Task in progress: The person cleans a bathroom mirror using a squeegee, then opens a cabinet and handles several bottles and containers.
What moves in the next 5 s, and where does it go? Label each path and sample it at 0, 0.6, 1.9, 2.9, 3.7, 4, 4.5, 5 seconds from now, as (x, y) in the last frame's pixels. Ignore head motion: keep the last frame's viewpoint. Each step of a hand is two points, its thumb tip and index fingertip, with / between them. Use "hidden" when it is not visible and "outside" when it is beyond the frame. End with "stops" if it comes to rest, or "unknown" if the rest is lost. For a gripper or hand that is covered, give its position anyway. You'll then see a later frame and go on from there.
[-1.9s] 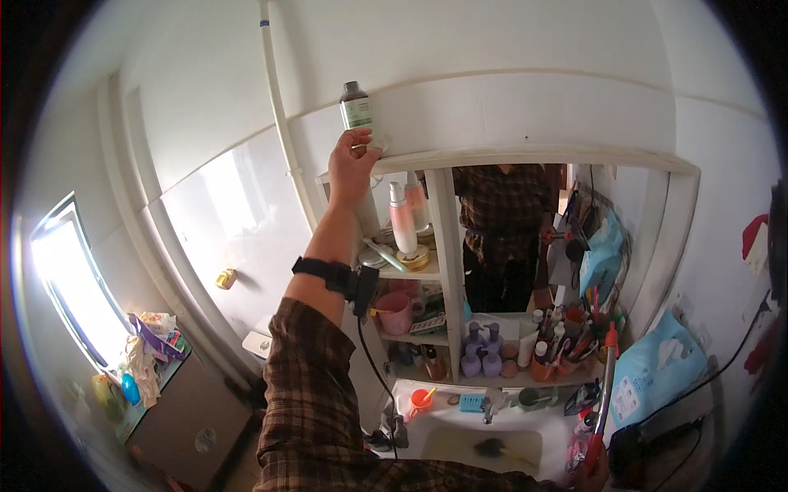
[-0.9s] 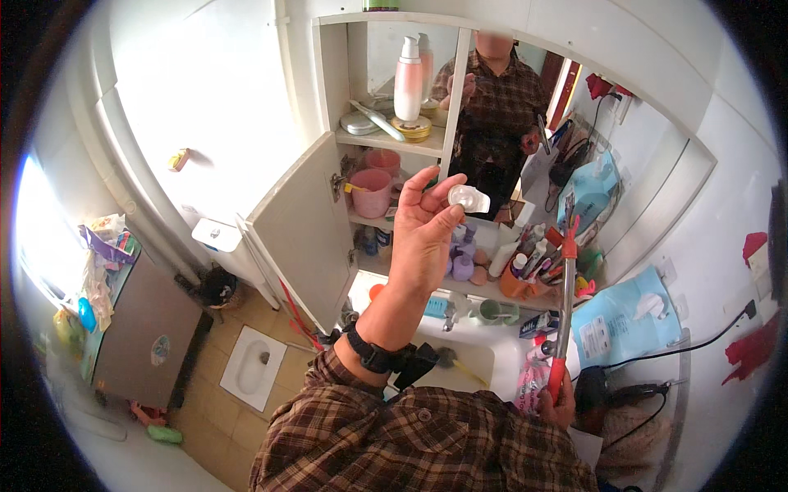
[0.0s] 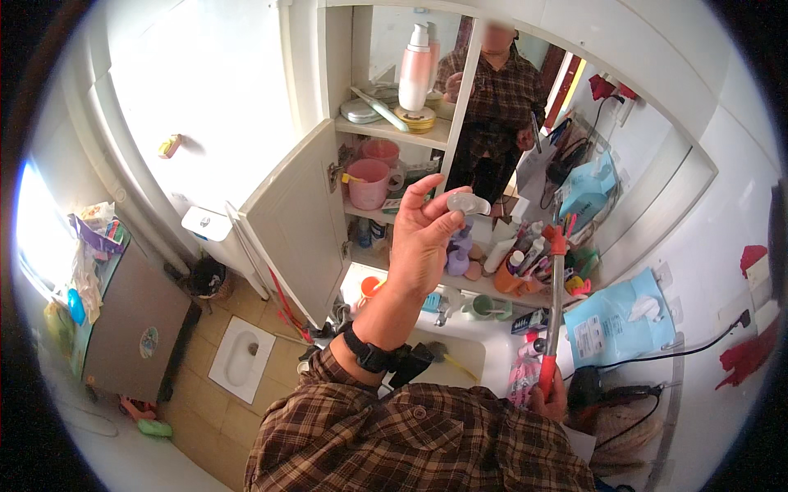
small clear plastic blister cup: (468, 203) (449, 201) hidden hidden hidden hidden hidden hidden
green-labelled bottle with dark cap: outside outside outside outside outside outside (450, 106) (442, 295)
red-handled metal squeegee: (554, 314) (551, 313) (548, 318) (549, 317) (554, 329) (561, 337) (554, 328) (559, 338)
left hand: (451, 207)/(432, 171) (432, 205)/(429, 182) (379, 232)/(384, 235) (409, 223)/(408, 214) outside outside (475, 135)/(432, 83) (442, 306)/(449, 288)
right hand: (527, 383)/(544, 360) (525, 382)/(544, 356) (523, 385)/(541, 358) (525, 388)/(538, 363) (520, 391)/(540, 374) (523, 394)/(546, 376) stops

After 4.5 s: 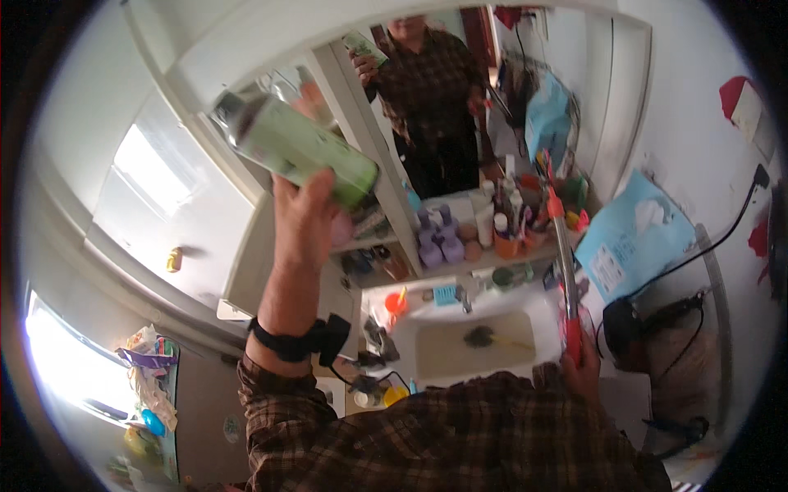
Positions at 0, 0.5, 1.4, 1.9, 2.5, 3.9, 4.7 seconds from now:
green-labelled bottle with dark cap: (299, 150) (418, 292) (439, 368) (476, 394) (467, 396) (452, 392) (465, 402)
red-handled metal squeegee: (568, 271) (579, 278) (563, 264) (562, 273) (580, 267) (571, 284) (581, 297)
left hand: (317, 165)/(296, 131) (414, 303)/(428, 281) (442, 382)/(426, 357) (465, 404)/(463, 380) (456, 401)/(456, 384) (450, 409)/(437, 379) (433, 404)/(443, 403)
right hand: (558, 352)/(572, 326) (567, 355)/(578, 329) (565, 338)/(570, 317) (568, 344)/(571, 324) (579, 342)/(583, 331) (563, 344)/(569, 324) (570, 355)/(578, 336)

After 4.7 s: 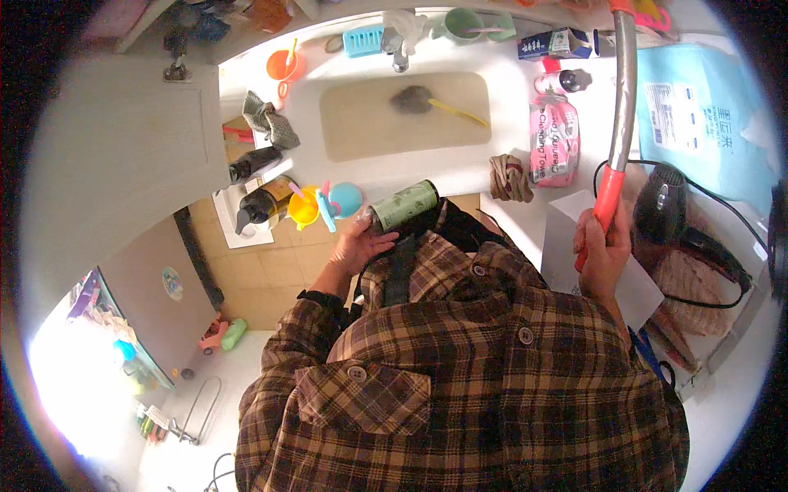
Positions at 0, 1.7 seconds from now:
green-labelled bottle with dark cap: (401, 207) (378, 197)
left hand: (359, 213)/(372, 205) (380, 203)/(367, 177)

